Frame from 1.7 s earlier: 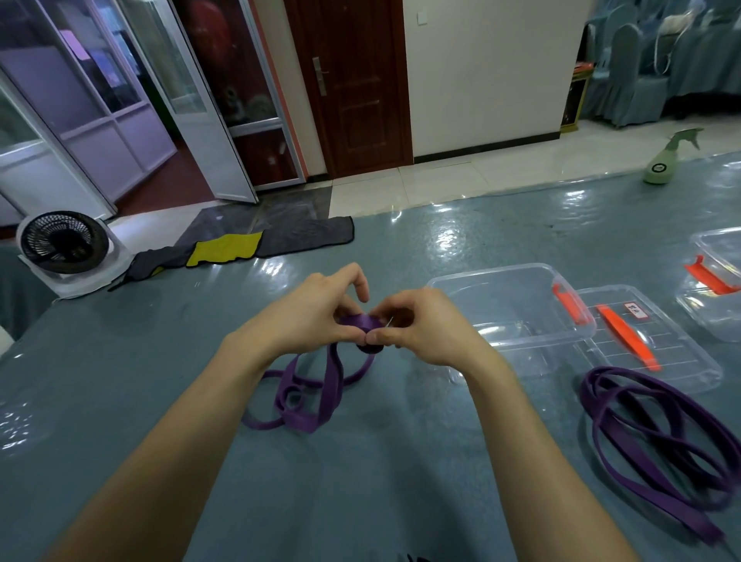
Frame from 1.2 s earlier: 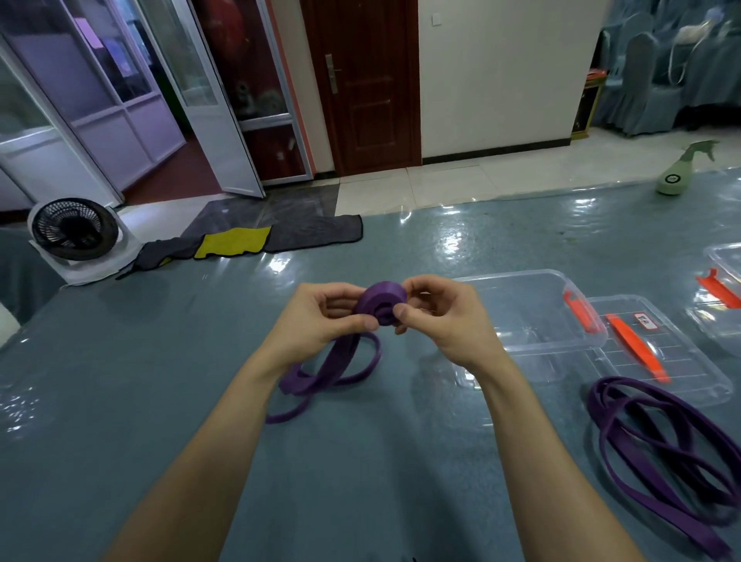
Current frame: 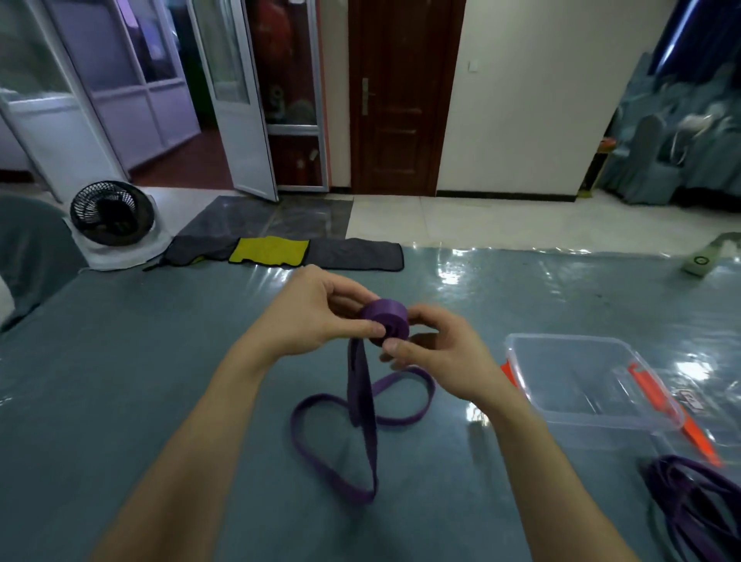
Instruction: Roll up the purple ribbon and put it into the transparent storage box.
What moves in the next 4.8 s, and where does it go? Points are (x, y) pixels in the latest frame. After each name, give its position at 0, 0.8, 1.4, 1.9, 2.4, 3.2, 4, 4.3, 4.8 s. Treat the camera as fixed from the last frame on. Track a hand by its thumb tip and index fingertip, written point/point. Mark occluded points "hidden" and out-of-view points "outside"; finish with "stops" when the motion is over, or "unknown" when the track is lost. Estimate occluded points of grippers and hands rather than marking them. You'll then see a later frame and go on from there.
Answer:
purple ribbon: (376, 328) (379, 302) (362, 352) (380, 318) (382, 334) (478, 255) (612, 172) (572, 304) (548, 386)
left hand: (380, 334)/(383, 306) (383, 317)/(381, 289) (363, 361)/(363, 342) (372, 331)/(375, 305) (384, 344)/(391, 314) (476, 252)/(484, 226) (606, 192)/(592, 155) (565, 321)/(565, 288) (543, 392)/(534, 363)
right hand: (385, 342)/(389, 322) (397, 304)/(396, 297) (371, 355)/(380, 344) (395, 314)/(399, 307) (383, 349)/(391, 335) (495, 239)/(491, 216) (647, 165)/(625, 148) (582, 314)/(568, 285) (562, 407)/(545, 367)

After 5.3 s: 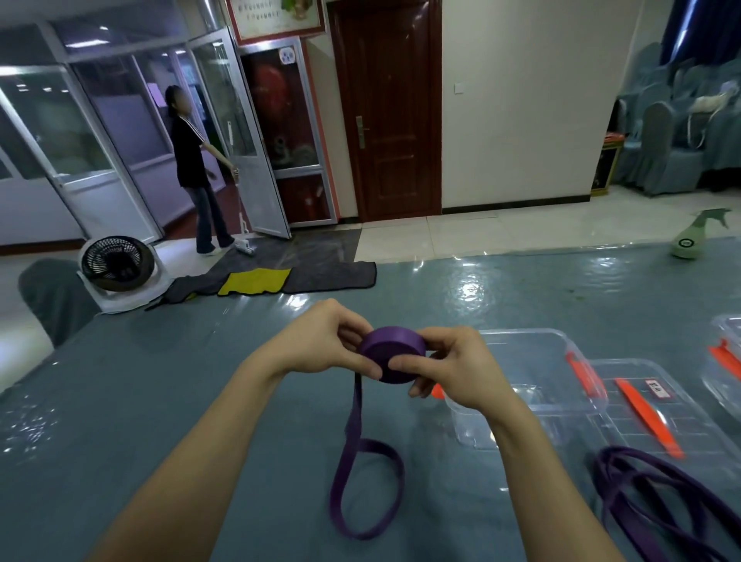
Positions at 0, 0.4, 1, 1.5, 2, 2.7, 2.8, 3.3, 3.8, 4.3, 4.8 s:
purple ribbon: (390, 356) (382, 371) (391, 360) (410, 329) (397, 358) (400, 363) (395, 374) (401, 358) (404, 361) (390, 380) (394, 383)
left hand: (378, 376)/(381, 352) (374, 377)/(368, 355) (388, 368)/(385, 345) (394, 334)/(394, 309) (389, 364)/(390, 339) (390, 363)/(394, 344) (392, 372)/(394, 354) (387, 366)/(389, 347) (387, 368)/(390, 347) (384, 376)/(382, 353) (384, 376)/(386, 357)
right hand: (393, 359)/(395, 346) (377, 381)/(386, 370) (383, 373)/(396, 363) (415, 340)/(412, 326) (394, 376)/(403, 346) (396, 374)/(404, 352) (387, 385)/(398, 364) (400, 366)/(409, 349) (405, 365)/(415, 359) (392, 385)/(402, 379) (384, 389)/(399, 380)

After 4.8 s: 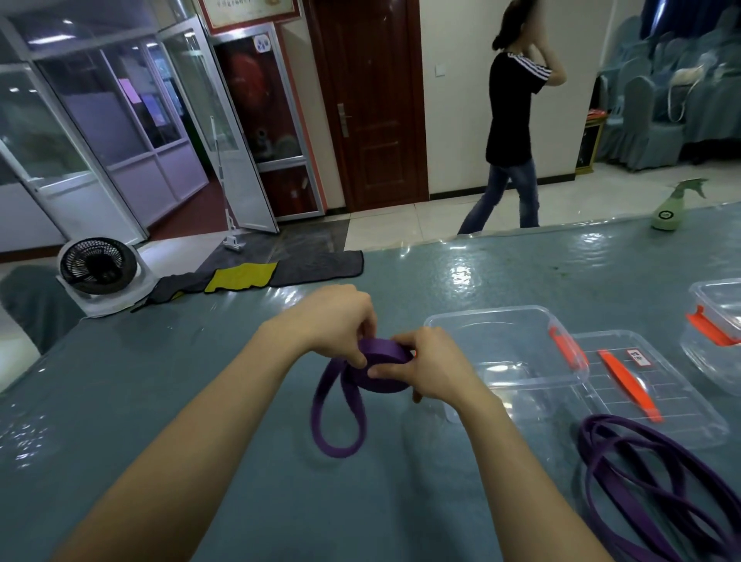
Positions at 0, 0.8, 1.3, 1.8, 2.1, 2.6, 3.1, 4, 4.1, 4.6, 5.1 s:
purple ribbon: (377, 366) (376, 358) (384, 362) (396, 376) (397, 381) (378, 397) (335, 406) (270, 376) (268, 375) (272, 357) (278, 383)
left hand: (367, 360)/(368, 342) (373, 361)/(371, 339) (361, 366)/(363, 332) (312, 371)/(311, 347) (298, 336)/(311, 320) (281, 366)/(292, 377) (322, 404)/(329, 378) (254, 376)/(262, 358) (253, 374)/(261, 357) (257, 361)/(266, 340) (264, 387)/(271, 374)
right hand: (367, 372)/(382, 363) (376, 369)/(385, 360) (382, 373)/(395, 369) (401, 387)/(418, 384) (400, 394)/(417, 391) (377, 411)/(393, 404) (336, 420)/(357, 407) (290, 387)/(297, 359) (292, 385)/(296, 370) (281, 364)/(291, 356) (280, 402)/(291, 373)

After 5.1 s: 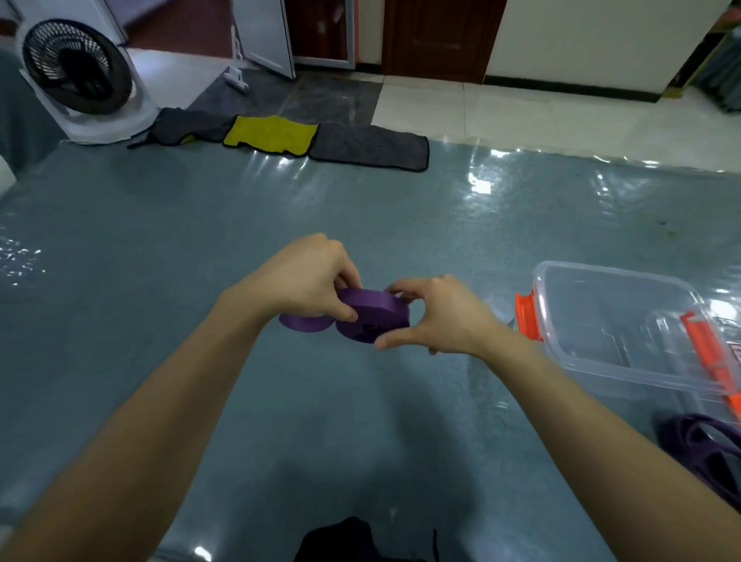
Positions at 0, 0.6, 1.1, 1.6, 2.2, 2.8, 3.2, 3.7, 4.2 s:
purple ribbon: (370, 315) (366, 352) (398, 319) (544, 307) (671, 328) (585, 323) (573, 337) (595, 337) (645, 355)
left hand: (353, 318)/(360, 301) (362, 345)/(346, 315) (363, 296)/(359, 288) (494, 297)/(494, 274) (630, 326)/(628, 289) (565, 330)/(556, 304) (558, 340)/(541, 323) (556, 337)/(533, 327) (669, 338)/(655, 335)
right hand: (376, 344)/(383, 303) (366, 359)/(378, 352) (406, 315)/(406, 317) (547, 305)/(536, 308) (646, 367)/(663, 295) (581, 354)/(598, 315) (576, 366)/(592, 333) (611, 332)/(617, 322) outside

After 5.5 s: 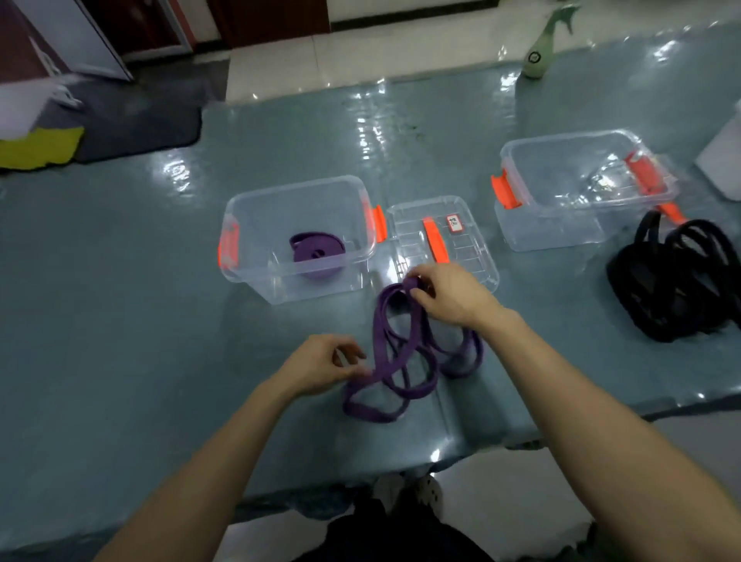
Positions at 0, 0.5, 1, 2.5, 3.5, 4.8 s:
purple ribbon: (408, 345) (433, 180) hidden outside (128, 57) (169, 145)
left hand: (374, 372)/(363, 361) (448, 66)/(444, 80) unknown
right hand: (416, 291)/(413, 283) outside unknown

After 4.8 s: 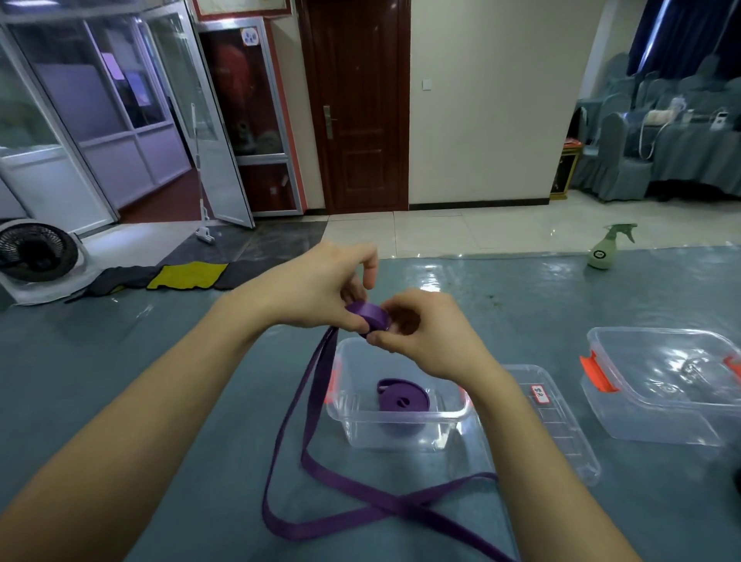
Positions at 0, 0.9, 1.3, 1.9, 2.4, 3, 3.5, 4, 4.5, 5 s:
purple ribbon: (365, 319) (377, 339) (389, 295) (377, 333) (378, 337) (388, 310) (401, 312) (388, 320) (373, 309) (375, 301)
left hand: (367, 325)/(369, 282) (378, 357)/(382, 332) (391, 307)/(383, 280) (379, 349)/(381, 322) (384, 356)/(384, 326) (387, 328)/(381, 301) (387, 329)/(393, 295) (375, 345)/(383, 307) (366, 330)/(362, 305) (363, 315)/(368, 288)
right hand: (373, 337)/(379, 320) (386, 344)/(389, 332) (407, 305)/(407, 293) (382, 349)/(386, 331) (378, 355)/(383, 316) (399, 324)/(401, 307) (411, 320)/(414, 312) (398, 326)/(406, 313) (371, 314)/(385, 302) (374, 302)/(383, 289)

